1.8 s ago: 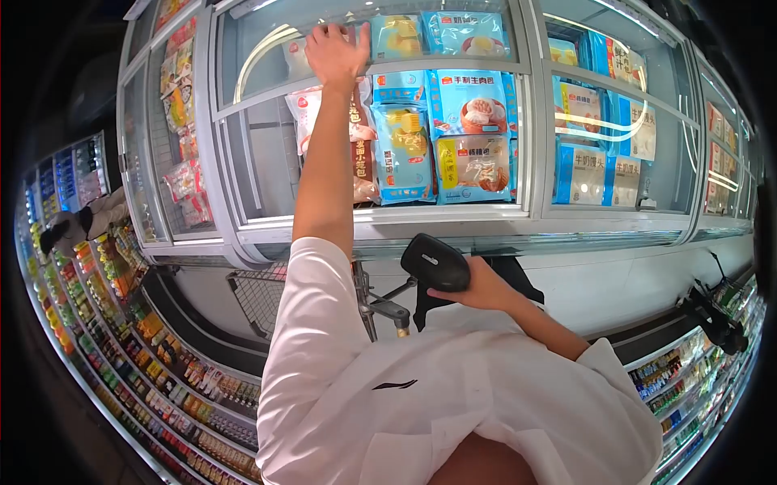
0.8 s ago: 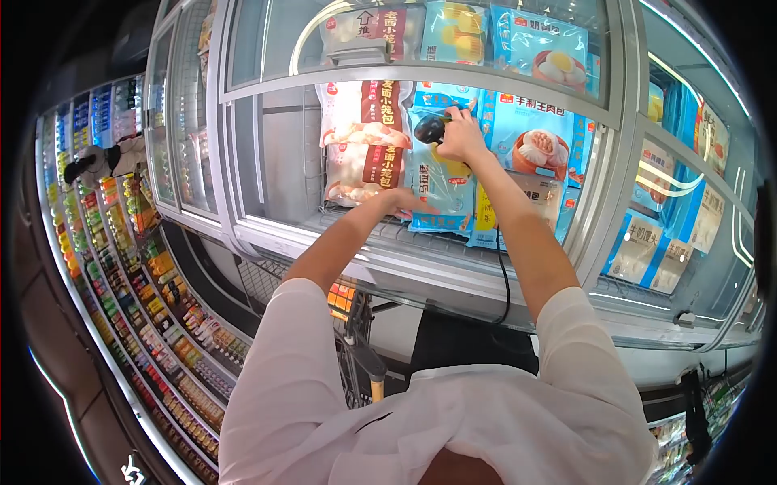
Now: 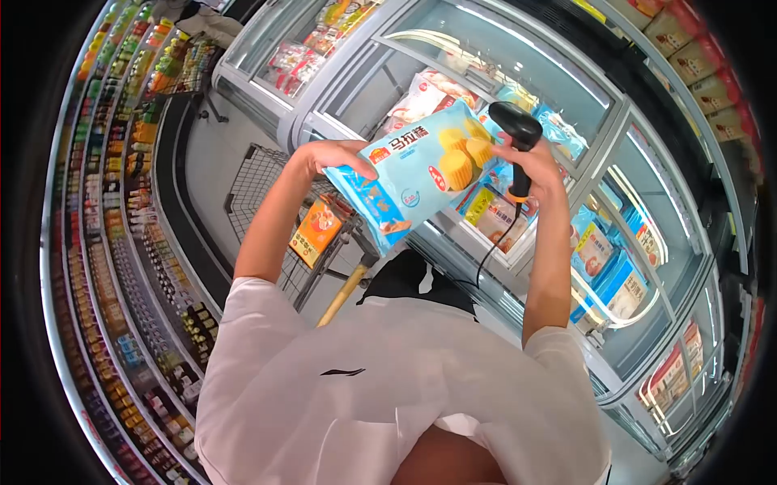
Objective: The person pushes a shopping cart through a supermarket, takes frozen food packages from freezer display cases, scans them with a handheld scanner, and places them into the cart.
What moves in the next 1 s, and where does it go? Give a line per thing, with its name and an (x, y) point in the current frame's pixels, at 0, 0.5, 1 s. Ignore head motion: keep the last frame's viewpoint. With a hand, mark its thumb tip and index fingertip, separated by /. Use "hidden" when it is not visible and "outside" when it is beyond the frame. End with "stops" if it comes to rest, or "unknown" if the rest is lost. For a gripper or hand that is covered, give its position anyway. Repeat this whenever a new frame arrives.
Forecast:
black handheld barcode scanner: (516, 129) (520, 195) (525, 237)
light blue sponge cake package: (413, 173) (372, 232) (374, 245)
left hand: (376, 175)/(389, 161) (278, 166)/(321, 175) (309, 231)/(315, 213)
right hand: (492, 146)/(502, 141) (481, 224)/(498, 192) (493, 251)/(506, 224)

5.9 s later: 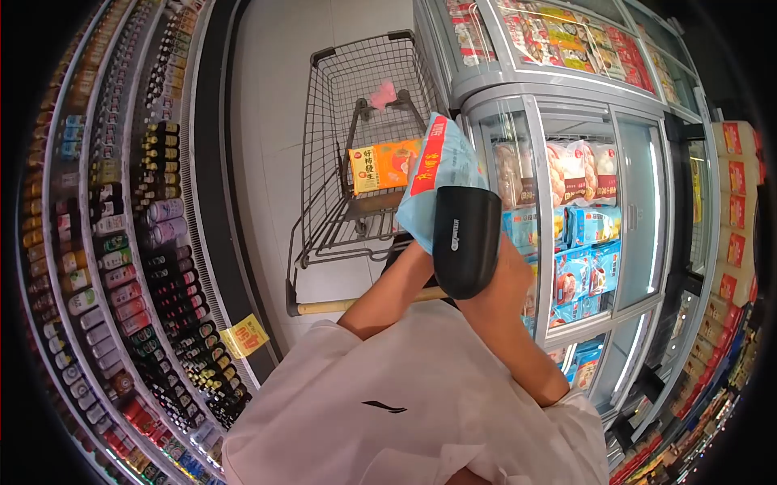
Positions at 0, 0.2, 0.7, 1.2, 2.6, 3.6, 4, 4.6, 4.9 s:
black handheld barcode scanner: (465, 240) (458, 104) (419, 95) (406, 112) (613, 229) (601, 233) (628, 283) (608, 288) (585, 270)
light blue sponge cake package: (439, 176) (403, 143) (377, 115) (381, 121) (370, 129) stops
light blue sponge cake package: hidden hidden hidden hidden (604, 230) (590, 219) (607, 254) (502, 242) (453, 224)
left hand: (400, 164)/(438, 151) (343, 145)/(361, 145) (349, 103)/(348, 111) (359, 126)/(345, 124) (580, 227)/(569, 225) (602, 221)/(597, 217) (613, 252)/(604, 226) (409, 208)/(411, 174) (335, 179)/(365, 171)
right hand: (459, 257)/(483, 225) (415, 141)/(431, 114) (410, 110)/(412, 106) (404, 124)/(409, 122) (603, 236)/(609, 237) (592, 236)/(592, 237) (616, 286)/(622, 281) (579, 290)/(589, 257) (550, 272)/(560, 239)

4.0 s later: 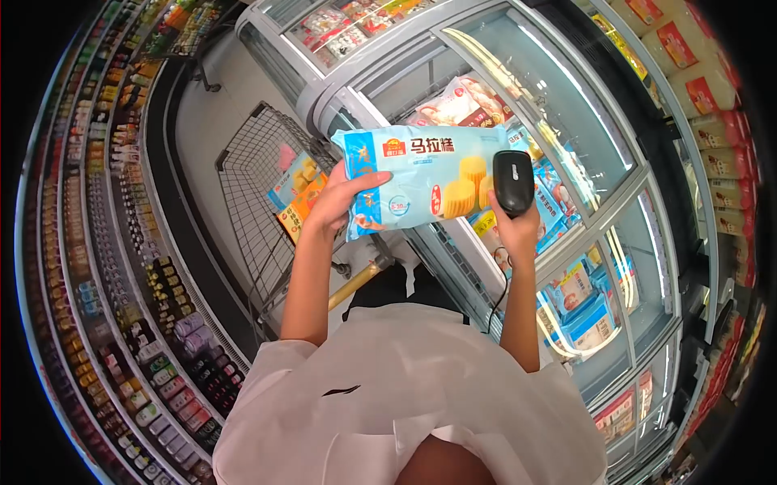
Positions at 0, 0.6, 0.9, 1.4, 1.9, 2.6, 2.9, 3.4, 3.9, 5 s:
black handheld barcode scanner: (512, 183) (350, 223) (307, 224) (300, 230) (196, 289) (253, 320) (213, 326) (200, 290) (223, 254) (297, 163)
light blue sponge cake package: (425, 176) (305, 212) (283, 216) (289, 215) (229, 192) (267, 207) (269, 206) (280, 223) (287, 224) (302, 188)
left hand: (388, 176)/(387, 156) (201, 256)/(218, 232) (182, 258)/(205, 243) (191, 250)/(215, 236) (194, 226)/(218, 199) (204, 246)/(225, 221) (215, 255)/(235, 231) (236, 246)/(254, 221) (239, 259)/(249, 237) (271, 195)/(264, 202)
right hand: (493, 196)/(506, 186) (320, 244)/(332, 206) (285, 244)/(296, 212) (280, 246)/(294, 215) (196, 297)/(188, 283) (255, 342)/(254, 319) (216, 353)/(223, 340) (210, 321)/(210, 298) (231, 289)/(228, 258) (299, 176)/(305, 167)

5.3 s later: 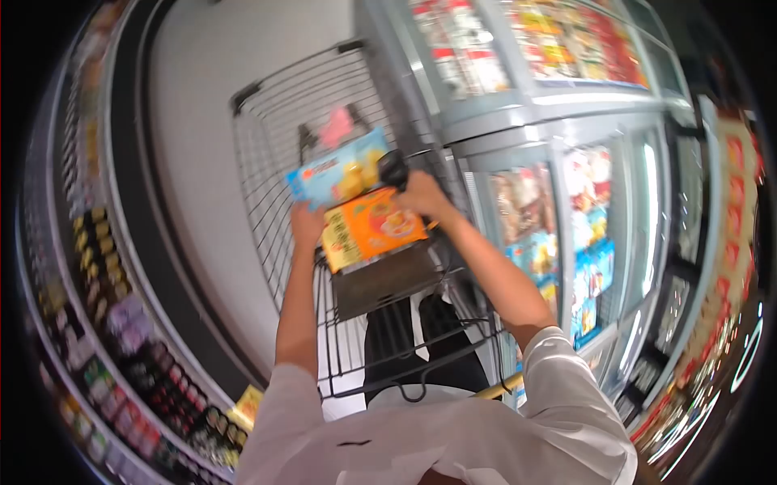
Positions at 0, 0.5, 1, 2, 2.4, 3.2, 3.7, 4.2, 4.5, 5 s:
black handheld barcode scanner: (393, 170) (685, 393) (670, 281) (614, 326) (592, 369) (543, 326) (487, 137) outside outside outside
wire shopping cart with yellow handle: (358, 218) (358, 218) (375, 238) (367, 248) (365, 259) (335, 199) (298, 97) (290, 14) outside outside
light blue sponge cake package: (339, 171) (339, 171) (348, 174) (353, 176) (348, 178) (332, 134) (307, 72) (303, 14) outside outside
sliding glass freezer lid: (631, 230) (631, 230) (647, 240) (588, 272) (605, 254) stops
orange frozen bun package: (371, 229) (371, 229) (394, 246) (386, 257) (379, 257) (348, 200) (314, 112) (297, 29) outside outside
left hand: (324, 209)/(313, 203) (411, 325)/(398, 320) (458, 403)/(435, 397) (419, 437)/(401, 425) (366, 453)/(356, 447) (311, 397)/(310, 400) (219, 238)/(222, 257) (188, 34)/(181, 57) outside/(196, 5) outside
right hand: (395, 202)/(405, 196) (669, 404)/(669, 399) (659, 293)/(667, 280) (604, 345)/(607, 322) (575, 381)/(579, 375) (524, 340)/(546, 335) (479, 172)/(506, 155) (391, 9)/outside outside outside

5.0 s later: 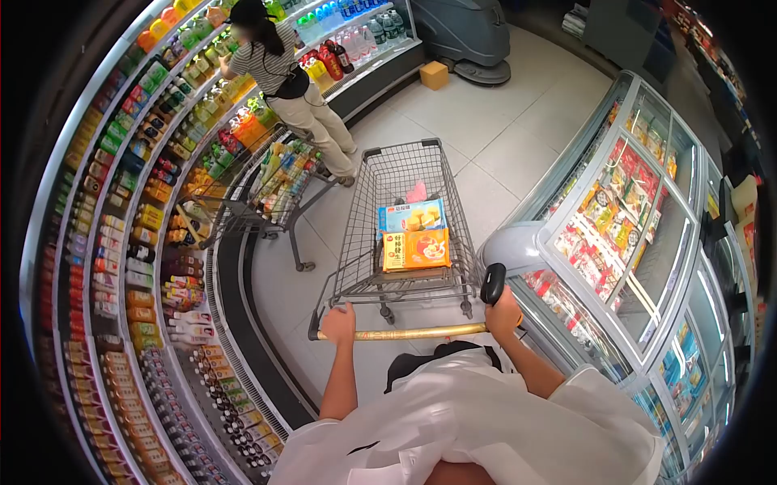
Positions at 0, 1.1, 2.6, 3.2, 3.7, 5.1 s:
black handheld barcode scanner: (493, 284) (526, 147) (595, 73) (606, 63) (615, 60) (672, 104)
wire shopping cart with yellow handle: (403, 236) (489, 93) (569, 43) (587, 38) (603, 39) (678, 95)
light blue sponge cake package: (410, 218) (493, 89) (570, 41) (589, 36) (606, 39) (681, 96)
orange frozen bun package: (415, 250) (486, 104) (566, 47) (585, 41) (600, 41) (674, 93)
left hand: (349, 303)/(344, 313) (429, 114)/(420, 116) (540, 43)/(535, 43) (563, 33)/(558, 32) (581, 31)/(577, 30) (662, 78)/(659, 75)
right hand: (493, 302)/(500, 292) (519, 159)/(530, 155) (592, 75)/(597, 77) (604, 65)/(608, 66) (611, 59)/(616, 62) (668, 100)/(670, 102)

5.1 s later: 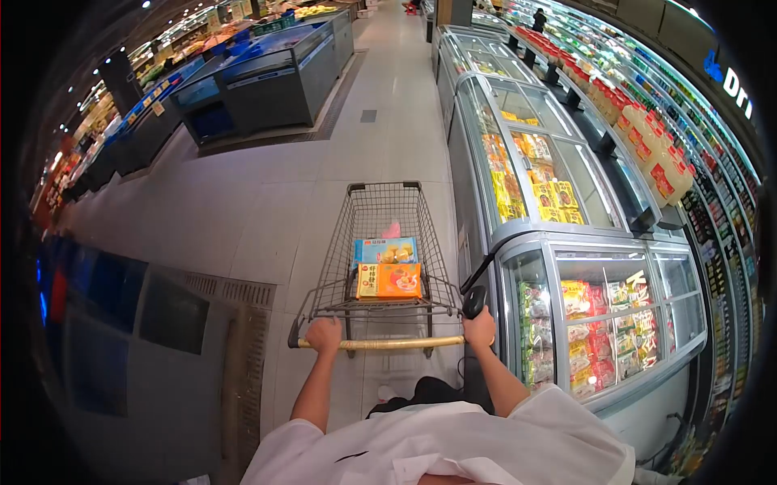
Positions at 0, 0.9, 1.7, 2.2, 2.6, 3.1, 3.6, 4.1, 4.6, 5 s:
black handheld barcode scanner: (474, 302) (472, 144) (461, 89) (459, 73) (457, 65) (454, 57) (452, 49) (452, 49) (476, 54) (488, 55)
wire shopping cart with yellow handle: (386, 261) (418, 125) (418, 77) (420, 65) (416, 62) (420, 53) (427, 43) (427, 41) (430, 42) (437, 43)
light blue sponge cake package: (385, 251) (419, 120) (419, 74) (420, 62) (417, 58) (420, 50) (429, 41) (428, 39) (432, 41) (439, 42)
orange frozen bun package: (388, 280) (420, 134) (421, 83) (424, 69) (418, 64) (421, 55) (429, 45) (428, 43) (432, 45) (439, 46)
left hand: (336, 323)/(326, 332) (386, 147)/(379, 155) (397, 93)/(391, 97) (427, 38)/(427, 41) outside/(431, 4) (423, 3)/(429, 3) (420, 50)/(416, 54) (426, 47)/(422, 51) (435, 50)/(432, 53) (438, 49)/(435, 52)
right hand: (467, 319)/(480, 314) (474, 153)/(479, 149) (462, 95)/(465, 90) (455, 77)/(461, 74) (452, 69)/(458, 67) (449, 59)/(454, 58) (450, 51)/(453, 49) (450, 50)/(454, 50) (469, 55)/(476, 55) (482, 55)/(489, 56)

